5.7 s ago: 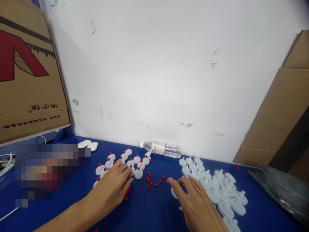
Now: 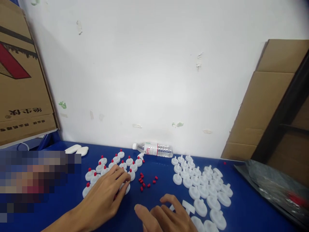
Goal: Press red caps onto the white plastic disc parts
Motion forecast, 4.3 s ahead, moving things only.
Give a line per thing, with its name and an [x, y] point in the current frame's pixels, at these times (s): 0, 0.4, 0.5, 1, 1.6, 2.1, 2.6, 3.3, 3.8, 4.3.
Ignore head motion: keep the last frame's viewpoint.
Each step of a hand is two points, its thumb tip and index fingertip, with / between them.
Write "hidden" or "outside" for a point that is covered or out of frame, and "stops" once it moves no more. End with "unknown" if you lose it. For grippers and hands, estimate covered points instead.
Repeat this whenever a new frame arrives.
white plastic disc with spout: [127, 188] [129, 184] stops
white plastic disc with spout: [173, 207] [173, 207] [173, 207] [171, 208] [169, 217] [171, 226] [165, 226] [156, 194] [151, 200] [148, 205]
left hand: [127, 181]/[131, 186] [127, 181]/[131, 185] [127, 179]/[131, 183] [122, 179]/[119, 187] [122, 181]/[121, 188] [125, 179]/[131, 182] [125, 179]/[130, 182] [129, 190]/[137, 185] [130, 204]/[141, 204] [134, 214]/[142, 209]

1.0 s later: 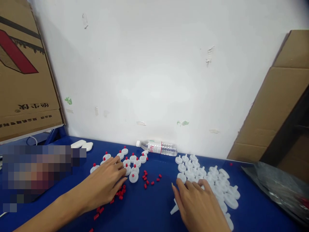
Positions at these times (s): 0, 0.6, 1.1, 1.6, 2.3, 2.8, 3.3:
white plastic disc with spout: [176, 207] [173, 216] [175, 225] [170, 225] [162, 192] [156, 198] [153, 203]
left hand: [126, 175]/[123, 183] [126, 177]/[125, 184] [129, 176]/[135, 178] [130, 175]/[134, 178] [134, 187]/[142, 182] [135, 201]/[146, 202] [140, 211]/[147, 206]
right hand: [178, 185]/[178, 187] [166, 191]/[174, 197] [169, 194]/[170, 202] [163, 194]/[168, 207] [160, 200]/[155, 181] [156, 201]/[149, 188] [153, 207]/[145, 193]

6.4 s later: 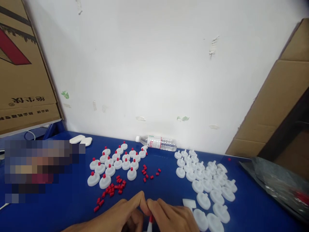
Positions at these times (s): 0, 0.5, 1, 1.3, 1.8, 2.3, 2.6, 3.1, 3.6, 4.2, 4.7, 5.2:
white plastic disc with spout: hidden hidden [150, 218] [141, 187] [135, 191] [131, 180] [134, 172] [137, 172] [135, 169] [133, 165] stops
white plastic disc with spout: [181, 173] [181, 173] [181, 173] [181, 173] [181, 173] [181, 173] [181, 173] [181, 173] [181, 173] [173, 175] [168, 180] [161, 191]
small red cap: hidden hidden [143, 203] [139, 193] [134, 181] [131, 173] hidden hidden hidden hidden [133, 160] [133, 160]

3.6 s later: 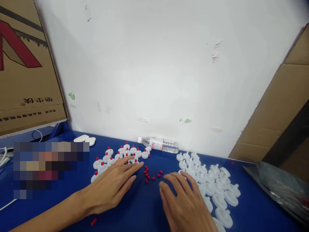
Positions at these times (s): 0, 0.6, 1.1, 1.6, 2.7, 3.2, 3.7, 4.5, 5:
white plastic disc with spout: [182, 173] [175, 177] [170, 182] [162, 192] [153, 199] [150, 213] [153, 205] [179, 181] [174, 170]
small red cap: hidden hidden hidden hidden [144, 199] [142, 205] [145, 197] [176, 174] [173, 165]
left hand: [132, 178]/[144, 166] [136, 192]/[150, 182] [137, 196]/[150, 187] [135, 194]/[150, 195] [145, 200]/[151, 198] [142, 202]/[139, 219] [145, 197]/[149, 202] [139, 210]/[156, 181] [139, 215]/[157, 185]
right hand: [166, 189]/[159, 185] [169, 187]/[166, 175] [173, 188]/[166, 179] [168, 191]/[159, 189] [158, 201]/[150, 202] unknown

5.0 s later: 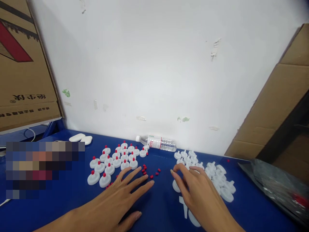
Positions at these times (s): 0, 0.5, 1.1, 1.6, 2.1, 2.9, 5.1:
white plastic disc with spout: [172, 168] [167, 158] stops
white plastic disc with spout: [183, 204] [183, 204] [174, 201] [168, 200] [155, 204] [149, 211] [146, 213]
small red cap: [171, 163] [168, 153] stops
small red cap: hidden hidden hidden hidden hidden [141, 208] [148, 199]
left hand: [137, 213]/[155, 183] [135, 214]/[156, 190] [136, 207]/[157, 202] [136, 193]/[151, 184] [137, 204]/[151, 194] [137, 210]/[145, 209] [143, 216]/[151, 193]
right hand: [176, 173]/[172, 174] [172, 178]/[176, 180] [163, 187]/[162, 196] [157, 200]/[161, 197] [154, 207]/[150, 200] [146, 225]/[150, 220] [143, 210]/[148, 208]

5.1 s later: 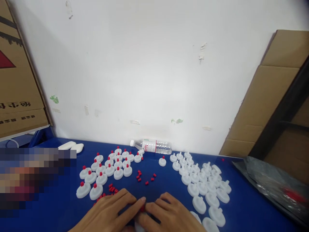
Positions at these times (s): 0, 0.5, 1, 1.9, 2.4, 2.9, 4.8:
white plastic disc with spout: [140, 226] [165, 183] [156, 166] stops
white plastic disc with spout: [196, 218] [196, 218] [196, 218] [196, 218] [196, 218] [196, 218] outside
small red cap: [142, 209] [151, 180] [157, 160] stops
right hand: [137, 223]/[143, 220] [169, 181]/[165, 175] [165, 186]/[162, 180] [154, 201]/[162, 205] [151, 206]/[153, 204] outside/[164, 204] unknown

